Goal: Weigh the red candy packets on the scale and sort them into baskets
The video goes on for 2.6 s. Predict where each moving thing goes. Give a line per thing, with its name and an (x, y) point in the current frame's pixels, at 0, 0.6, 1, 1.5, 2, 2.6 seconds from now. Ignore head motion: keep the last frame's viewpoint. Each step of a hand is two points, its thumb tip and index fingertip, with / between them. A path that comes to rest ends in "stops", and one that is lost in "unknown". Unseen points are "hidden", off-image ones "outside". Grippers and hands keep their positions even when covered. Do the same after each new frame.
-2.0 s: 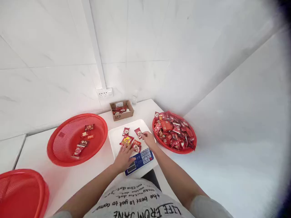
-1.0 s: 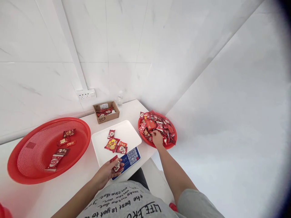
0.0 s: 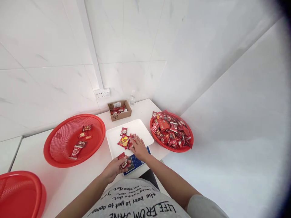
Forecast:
red and white candy packet: (130, 146) (133, 143) (135, 142) (137, 140) (136, 141) (138, 145)
right hand: (130, 147)/(130, 138) (119, 145)/(119, 135) (129, 143)/(129, 133) (138, 143)/(138, 141) (139, 138)/(138, 134) (130, 135)/(131, 129)

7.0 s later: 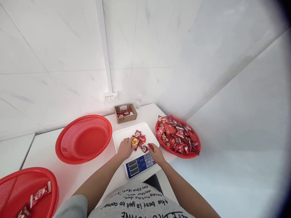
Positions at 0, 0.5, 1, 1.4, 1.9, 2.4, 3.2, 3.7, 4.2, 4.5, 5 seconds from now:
red candy packet with yellow label: (135, 142) (126, 141) (78, 144) stops
small red and white candy packet: (137, 134) (137, 134) (137, 134) (137, 134) (137, 134) (137, 134) (137, 134) (137, 133) (128, 141) (123, 145) (127, 150)
dark red candy packet with white figure: (151, 147) (149, 149) (144, 147) (140, 145) hidden hidden hidden hidden hidden (141, 140) (139, 142)
red and white candy packet: (143, 147) (143, 147) (143, 146) (132, 147) (84, 133) stops
orange-red candy packet with gold lettering: (142, 139) (142, 139) (142, 139) (142, 139) (140, 143) (131, 151) (85, 140) stops
tiny red candy packet: (143, 136) (143, 136) (143, 136) (143, 136) (143, 136) (143, 136) (140, 142) (141, 143) (140, 142) (137, 140) (131, 145)
left hand: (135, 145)/(133, 138) (126, 143)/(126, 135) (121, 144)/(122, 140) (131, 142)/(131, 144) (115, 141)/(113, 139) (131, 147)/(131, 147) (130, 144)/(131, 143) (138, 138)/(141, 137) (131, 142)/(129, 137) (125, 141)/(125, 140) (129, 141)/(130, 146)
right hand: (148, 146)/(147, 145) (147, 148)/(146, 146) (144, 148)/(144, 145) (137, 146)/(137, 146) (140, 145)/(140, 142) (134, 149)/(133, 150) (143, 143)/(140, 142) (146, 145)/(143, 143) (142, 145)/(140, 144) (139, 143)/(139, 140) (135, 144)/(135, 142)

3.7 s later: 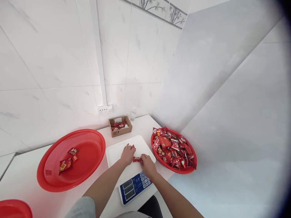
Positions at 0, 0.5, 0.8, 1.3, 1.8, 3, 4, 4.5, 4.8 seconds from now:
small red and white candy packet: (132, 148) (123, 159) (117, 164) (122, 169) hidden (81, 163) stops
dark red candy packet with white figure: hidden hidden (137, 156) (135, 159) (133, 163) (127, 160) stops
tiny red candy packet: (137, 159) (136, 159) (133, 156) (127, 162) hidden (81, 150) stops
pink-red patterned candy packet: hidden hidden hidden hidden hidden hidden (142, 152) (137, 158) (137, 158)
left hand: (133, 153)/(136, 152) (126, 159)/(124, 153) (119, 159)/(120, 157) (123, 159)/(125, 164) (91, 154)/(92, 153) (126, 171)/(125, 169) (127, 178)/(126, 176) (126, 177)/(126, 177) (126, 176)/(126, 176)
right hand: (142, 162)/(139, 160) (138, 161)/(136, 160) (134, 159)/(134, 156) (130, 162)/(130, 160) (131, 164)/(131, 163) (162, 153)/(161, 150) (145, 159)/(141, 150) (162, 146)/(161, 139) (169, 145)/(165, 140)

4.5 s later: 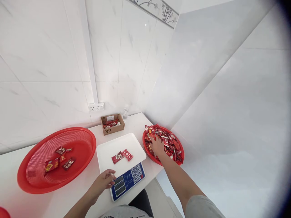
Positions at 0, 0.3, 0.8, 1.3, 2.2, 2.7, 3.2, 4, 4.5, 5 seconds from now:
small red and yellow candy packet: hidden hidden hidden hidden hidden hidden (138, 149) (120, 161) stops
left hand: (116, 174)/(116, 174) (115, 173)/(116, 173) (115, 172)/(116, 173) (111, 168)/(112, 169) (112, 166)/(113, 168) (114, 167)/(114, 168) (114, 169)/(116, 166) (119, 164)/(122, 156) (108, 179)/(109, 172) (108, 180)/(109, 174)
right hand: (152, 142)/(152, 136) (158, 142)/(155, 137) (160, 151)/(156, 148) (151, 141)/(151, 137) (152, 136)/(152, 136) (150, 135)/(149, 135) (138, 150)/(135, 151) (131, 164)/(128, 156) (168, 150)/(171, 146) (176, 149)/(174, 149)

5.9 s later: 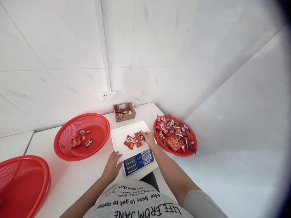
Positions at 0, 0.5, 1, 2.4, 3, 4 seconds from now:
dark red candy packet: (138, 134) (136, 136) (132, 133) stops
red candy packet with white print: (140, 138) (139, 139) (129, 155) (121, 157) (121, 158) (117, 161)
left hand: (121, 161)/(123, 156) (129, 159)/(130, 156) (133, 157)/(134, 156) (125, 156)/(125, 159) (125, 157)/(125, 160) (121, 159)/(121, 161)
right hand: (142, 131)/(143, 136) (139, 134)/(139, 137) (131, 147)/(129, 146) (185, 146)/(187, 142) (186, 143)/(183, 142) (133, 149)/(133, 143)

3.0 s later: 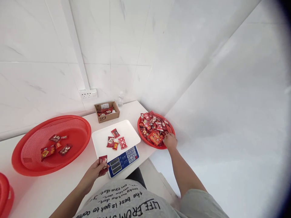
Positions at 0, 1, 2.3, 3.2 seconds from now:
red candy packet with white print: (103, 161) (99, 165) (123, 158) hidden
left hand: (107, 160)/(107, 162) (102, 163)/(104, 164) (118, 158)/(121, 157) (115, 158)/(117, 148)
right hand: (166, 136)/(164, 136) (117, 150)/(117, 143) (123, 153)/(119, 153) (125, 153)/(119, 148)

